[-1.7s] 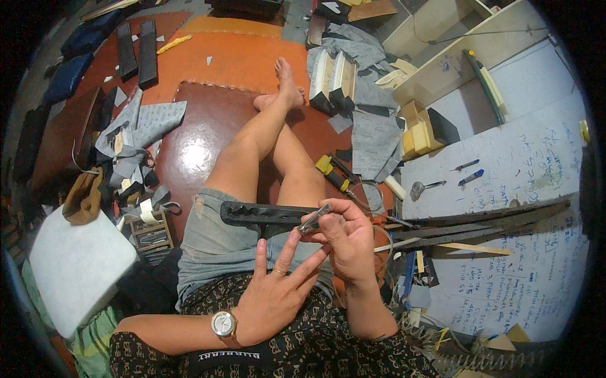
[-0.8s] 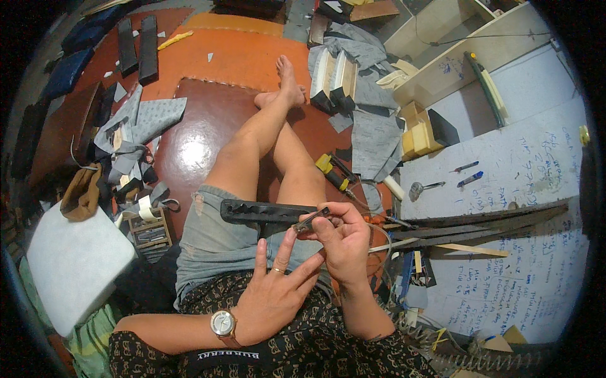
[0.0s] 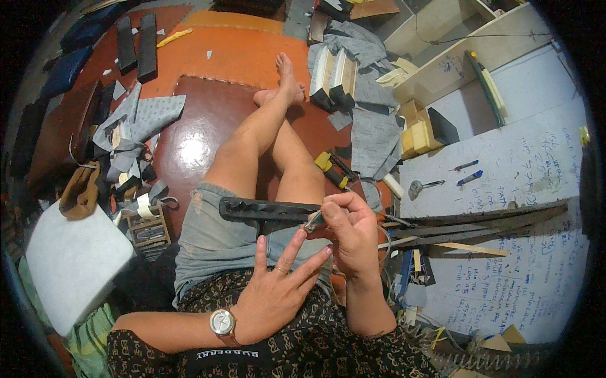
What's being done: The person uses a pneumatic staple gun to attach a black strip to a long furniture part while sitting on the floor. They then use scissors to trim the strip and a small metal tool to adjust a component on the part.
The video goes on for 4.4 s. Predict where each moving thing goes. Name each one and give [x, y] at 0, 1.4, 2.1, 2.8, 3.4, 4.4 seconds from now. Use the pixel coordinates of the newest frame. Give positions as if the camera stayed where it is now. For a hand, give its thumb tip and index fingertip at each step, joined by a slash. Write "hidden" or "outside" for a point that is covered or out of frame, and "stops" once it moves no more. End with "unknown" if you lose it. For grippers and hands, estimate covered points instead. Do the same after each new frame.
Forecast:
small metal nail clipper: [316, 219] [316, 218] [313, 217] [311, 216] [336, 225] [309, 231]
left hand: [302, 292]/[315, 273] [303, 291]/[316, 273] [302, 292]/[313, 274] [303, 293]/[314, 274] [297, 280]/[328, 255] [278, 245]/[280, 243]
right hand: [327, 205]/[325, 203] [324, 202]/[324, 199] [309, 209]/[317, 199] [306, 207]/[313, 202] [345, 207]/[343, 207] [322, 231]/[317, 213]

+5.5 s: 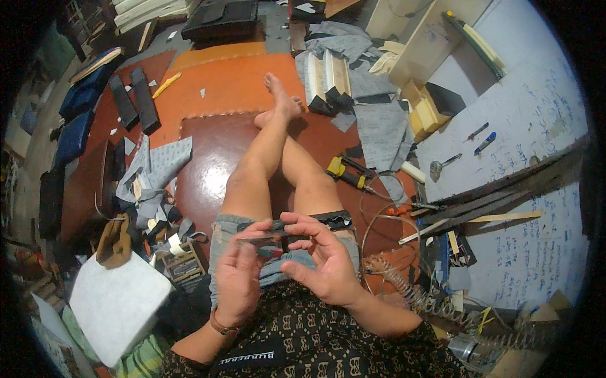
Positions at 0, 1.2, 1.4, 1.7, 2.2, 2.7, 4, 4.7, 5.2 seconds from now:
small metal nail clipper: [268, 243] [263, 238] [246, 232] [251, 243] [249, 249] [250, 250] [252, 254] [233, 248] [234, 246]
left hand: [248, 243]/[260, 228] [254, 248]/[250, 222] [233, 236]/[237, 217] [237, 239]/[245, 224] [239, 243]/[246, 226] [244, 246]/[248, 226] [249, 247]/[254, 231] [218, 247]/[226, 224] [224, 245]/[226, 221]
right hand: [284, 262]/[288, 233] [288, 262]/[287, 231] [306, 256]/[275, 247] [304, 262]/[271, 262] [301, 269]/[272, 263] [301, 271]/[272, 265] [302, 275]/[271, 265] [298, 264]/[259, 256] [299, 263]/[261, 255]

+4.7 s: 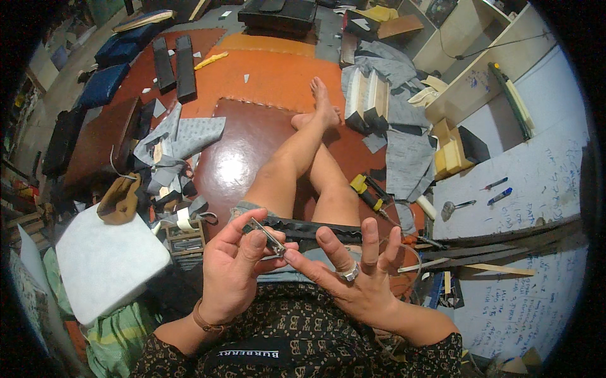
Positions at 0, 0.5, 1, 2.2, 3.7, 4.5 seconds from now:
small metal nail clipper: [268, 237] [268, 236] [267, 237] [262, 231] [257, 229] [254, 223]
left hand: [256, 233]/[264, 212] [262, 232]/[264, 210] [261, 229]/[265, 215] [254, 229]/[255, 209] [247, 227]/[251, 212] [241, 221]/[245, 199]
right hand: [322, 267]/[292, 251] [323, 266]/[293, 250] [319, 269]/[292, 250] [308, 267]/[285, 242] [306, 266]/[284, 235] [296, 278]/[280, 248]

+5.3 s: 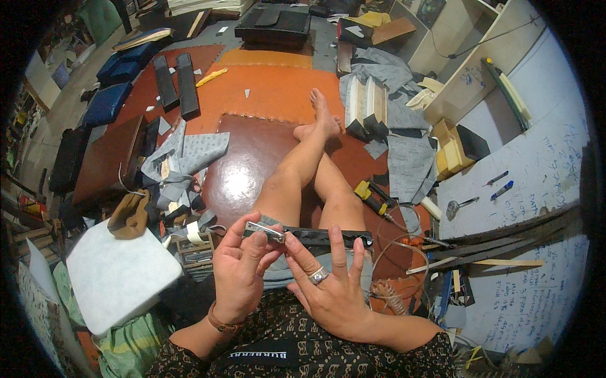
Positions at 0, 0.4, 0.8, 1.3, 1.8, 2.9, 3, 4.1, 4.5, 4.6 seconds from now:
small metal nail clipper: [265, 232] [266, 234] [264, 235] [269, 237] [274, 238] [278, 248] [278, 248] [266, 234] stops
left hand: [258, 235]/[256, 214] [259, 234]/[260, 220] [254, 232]/[260, 219] [265, 231]/[266, 209] [274, 236]/[272, 212] [284, 247]/[281, 221] [284, 247]/[281, 221] [261, 230]/[264, 208] [253, 231]/[256, 214] [255, 232]/[257, 215]
right hand: [295, 286]/[292, 260] [296, 288]/[292, 260] [300, 287]/[291, 261] [314, 286]/[297, 259] [314, 289]/[295, 262] [314, 294]/[300, 268] [314, 294]/[300, 267] [310, 283]/[292, 258] stops

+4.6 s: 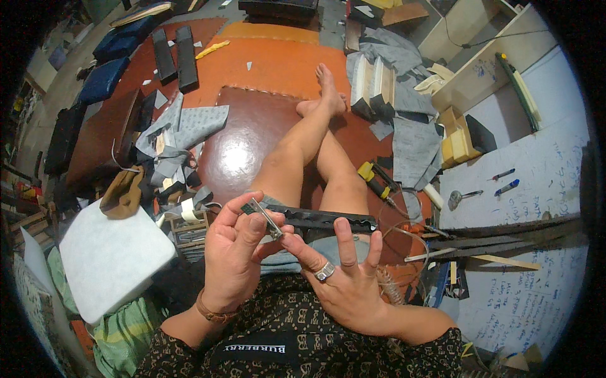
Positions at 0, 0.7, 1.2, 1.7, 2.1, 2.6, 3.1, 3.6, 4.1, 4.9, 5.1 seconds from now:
small metal nail clipper: [265, 220] [268, 219] [269, 219] [270, 220] [270, 222] [267, 219] [268, 217] [266, 216] [250, 209] [278, 223] [279, 225]
left hand: [255, 216]/[257, 195] [264, 214]/[258, 192] [267, 213]/[261, 193] [272, 215]/[265, 194] [272, 216]/[265, 199] [258, 214]/[258, 196] [263, 214]/[257, 196] [261, 213]/[254, 196] [245, 205]/[242, 188] [284, 225]/[275, 201] [287, 228]/[276, 203]
right hand: [309, 270]/[295, 241] [306, 275]/[290, 245] [307, 274]/[291, 245] [307, 275]/[292, 246] [305, 277]/[296, 252] [307, 276]/[292, 250] [304, 278]/[291, 252] [294, 283]/[288, 251] [297, 281]/[284, 254] [298, 295]/[288, 267] [300, 299]/[288, 272]

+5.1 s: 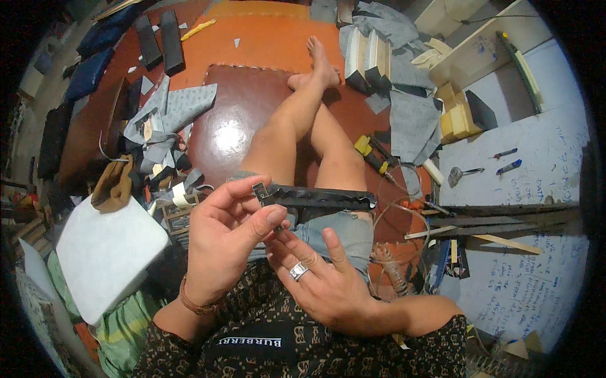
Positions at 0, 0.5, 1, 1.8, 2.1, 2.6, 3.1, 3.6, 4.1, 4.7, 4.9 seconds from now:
small metal nail clipper: [269, 207] [270, 207] [276, 184] [283, 165] [281, 166] [281, 163] [281, 167] [280, 168] stops
left hand: [277, 211]/[265, 182] [279, 212]/[266, 180] [281, 185]/[274, 167] [288, 163]/[284, 155] [283, 160]/[279, 153] [279, 157]/[274, 152] [284, 164]/[275, 155] [283, 164]/[276, 157] [282, 162]/[275, 157] [278, 162]/[274, 158] [272, 158]/[269, 154]
right hand: [296, 286]/[282, 257] [294, 283]/[281, 256] [295, 263]/[283, 240] [300, 236]/[286, 215] [297, 236]/[288, 221] [299, 230]/[290, 212] [298, 234]/[290, 215] [296, 235]/[288, 215] [296, 237]/[288, 217] [295, 238]/[287, 218] [292, 236]/[282, 216]

